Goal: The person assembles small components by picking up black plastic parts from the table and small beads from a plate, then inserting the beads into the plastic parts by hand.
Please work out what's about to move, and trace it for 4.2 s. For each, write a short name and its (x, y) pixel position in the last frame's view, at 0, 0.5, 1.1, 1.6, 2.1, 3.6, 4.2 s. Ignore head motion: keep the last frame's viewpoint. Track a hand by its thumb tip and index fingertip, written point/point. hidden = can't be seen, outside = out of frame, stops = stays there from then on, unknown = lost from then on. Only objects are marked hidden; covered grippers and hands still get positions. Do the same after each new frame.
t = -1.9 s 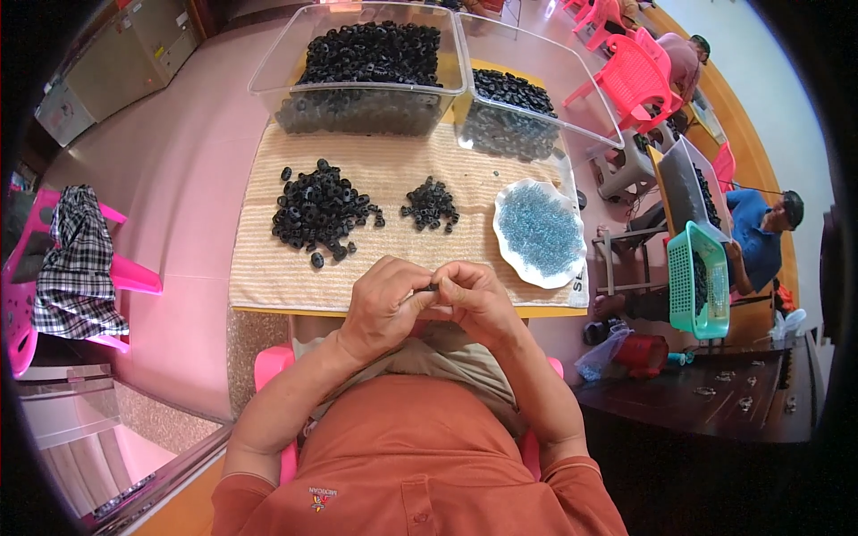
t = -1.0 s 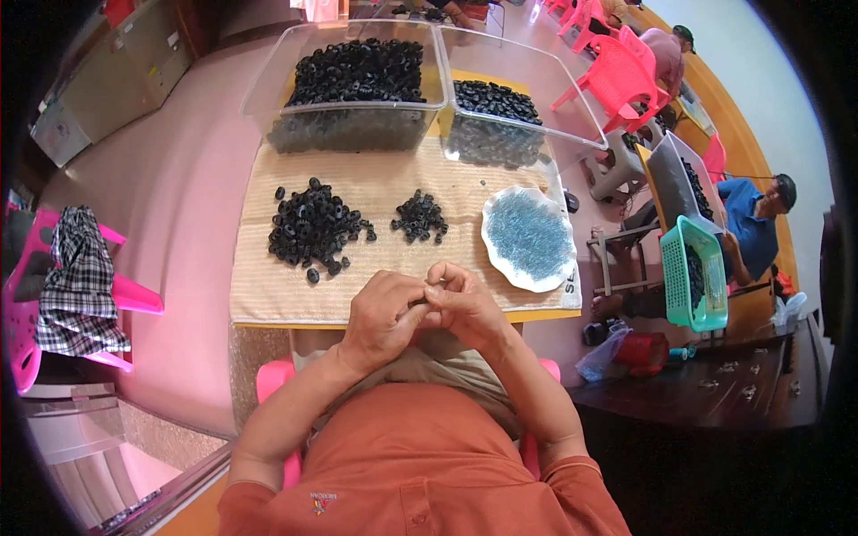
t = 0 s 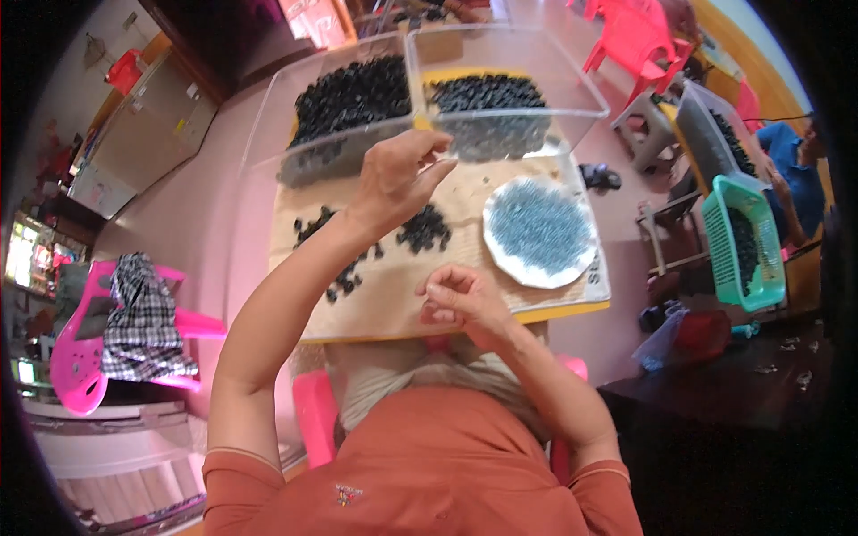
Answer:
black oval plastic part: hidden hidden hidden hidden hidden (404, 302) (423, 304)
left hand: (446, 164)/(441, 143) (339, 266)/(334, 253) (338, 268)/(328, 247) (334, 269)/(324, 259) (335, 263)/(320, 253) (421, 305)/(412, 297) (435, 308)/(436, 297)
right hand: (430, 290)/(430, 291) (414, 307)/(414, 307) (417, 307)/(418, 305) (417, 305)/(418, 305) (424, 303)/(424, 303) (529, 284)/(528, 284) (539, 272)/(536, 264)

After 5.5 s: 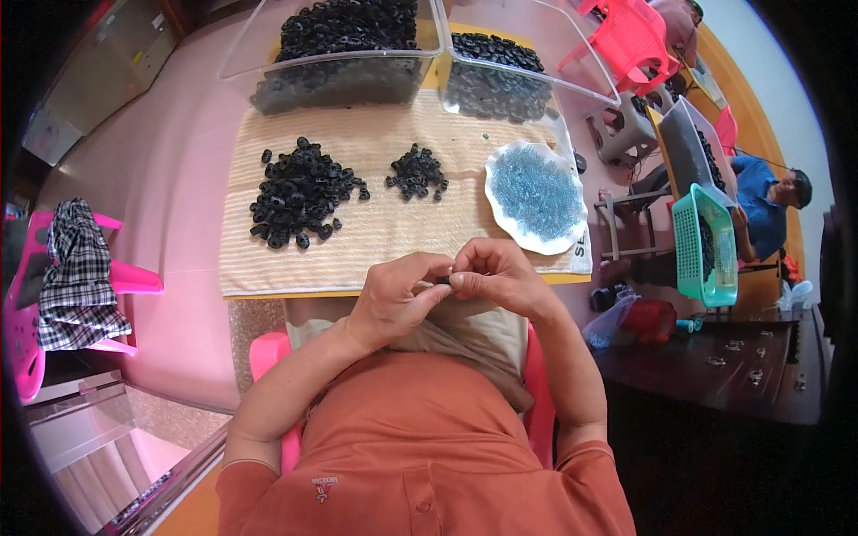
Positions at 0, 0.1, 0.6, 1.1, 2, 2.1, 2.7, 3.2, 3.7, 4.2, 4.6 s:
black oval plastic part: (441, 280) (439, 279) (431, 262) (426, 253) stops
small black plastic insert: hidden hidden hidden (443, 215) (435, 233) (436, 232) (442, 229) (438, 236) (430, 247) stops
left hand: (444, 289)/(447, 264) (443, 287)/(445, 263) (434, 271)/(431, 253) (428, 261)/(424, 246) stops
right hand: (455, 277)/(456, 275) (452, 272)/(455, 271) (436, 199)/(445, 194) (454, 223)/(445, 206) (443, 233)/(435, 227) (444, 232)/(436, 227) (442, 236)/(438, 227) (441, 240)/(436, 232) (436, 250)/(432, 244) (436, 250)/(431, 239) (434, 260)/(428, 245)

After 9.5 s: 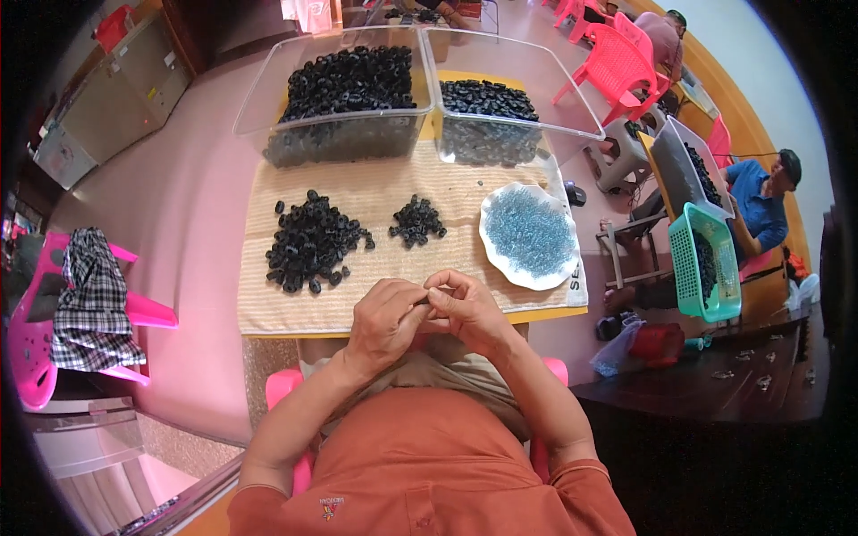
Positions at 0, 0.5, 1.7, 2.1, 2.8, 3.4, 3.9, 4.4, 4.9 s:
black oval plastic part: hidden hidden hidden (317, 215) (380, 276) (394, 293) (401, 302) stops
left hand: (425, 305)/(426, 293) (482, 115)/(468, 97) (335, 224)/(336, 212) (329, 223)/(328, 207) (385, 283)/(382, 272) (403, 298)/(400, 287) (408, 307)/(405, 297) stops
right hand: (433, 290)/(428, 286) (447, 279)/(433, 275) (427, 295)/(421, 292) (429, 294)/(424, 292) (516, 289)/(524, 269) (506, 285)/(515, 280) (507, 286)/(514, 278) (521, 273)/(527, 263) (525, 269)/(524, 261)

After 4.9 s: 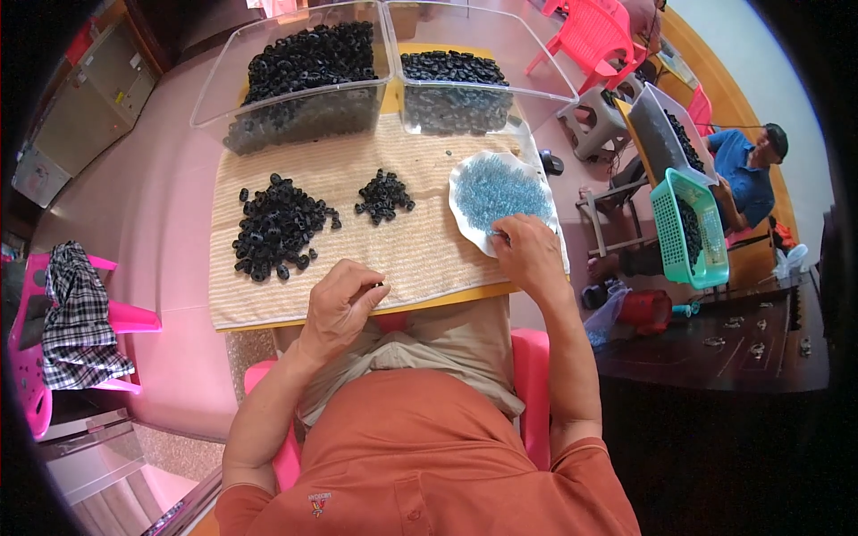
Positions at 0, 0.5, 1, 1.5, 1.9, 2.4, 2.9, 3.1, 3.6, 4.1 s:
small translucent blue bead: hidden hidden (485, 256) (495, 241) (497, 232) (506, 228) stops
left hand: (383, 291)/(379, 281) (381, 291)/(377, 281) (382, 290)/(378, 280) (400, 278)/(400, 274) (486, 240)/(487, 236) (503, 231)/(502, 233) (500, 235)/(499, 226) (498, 235)/(499, 226) (496, 233)/(497, 224) (496, 230)/(494, 233)
right hand: (501, 238)/(499, 230) (496, 252)/(498, 246) (488, 260)/(492, 253) (496, 249)/(501, 238) (502, 235)/(515, 230) (512, 226)/(512, 224) (508, 225)/(499, 225) (507, 227)/(500, 228) (506, 236)/(505, 229) (507, 235)/(514, 228)

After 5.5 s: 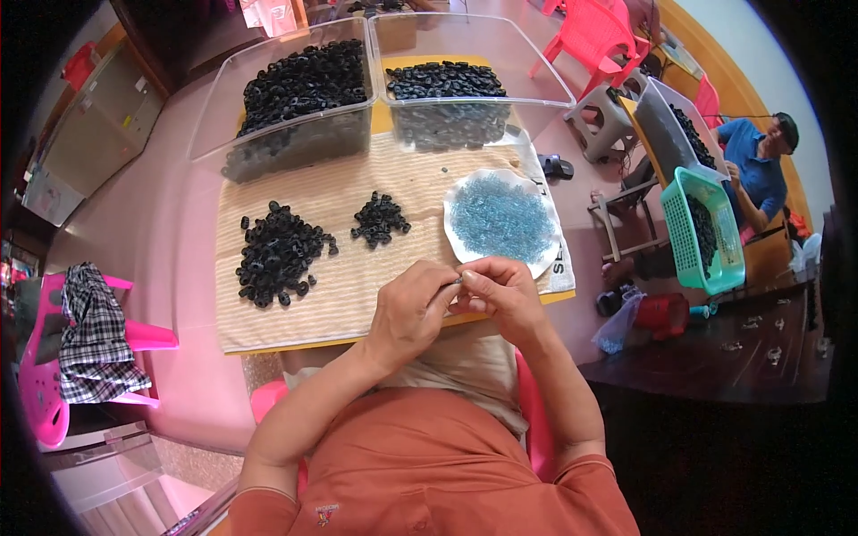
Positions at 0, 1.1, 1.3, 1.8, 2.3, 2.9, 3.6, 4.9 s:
black oval plastic part: hidden hidden hidden hidden hidden hidden (411, 291) (396, 270)
small translucent blue bead: (460, 279) (426, 257) (417, 255) (413, 273) (416, 272) (437, 256) (420, 286) hidden
left hand: (454, 287)/(455, 277) (398, 271)/(397, 266) (397, 272)/(396, 268) (406, 282)/(406, 271) (405, 282)/(405, 278) (407, 287)/(404, 278) (414, 300)/(411, 282) (400, 279)/(393, 270)
right hand: (469, 274)/(457, 272) (435, 260)/(432, 251) (427, 257)/(424, 251) (417, 270)/(415, 279) (423, 271)/(420, 266) (440, 262)/(438, 257) (423, 292)/(426, 288) (412, 236)/(413, 224)

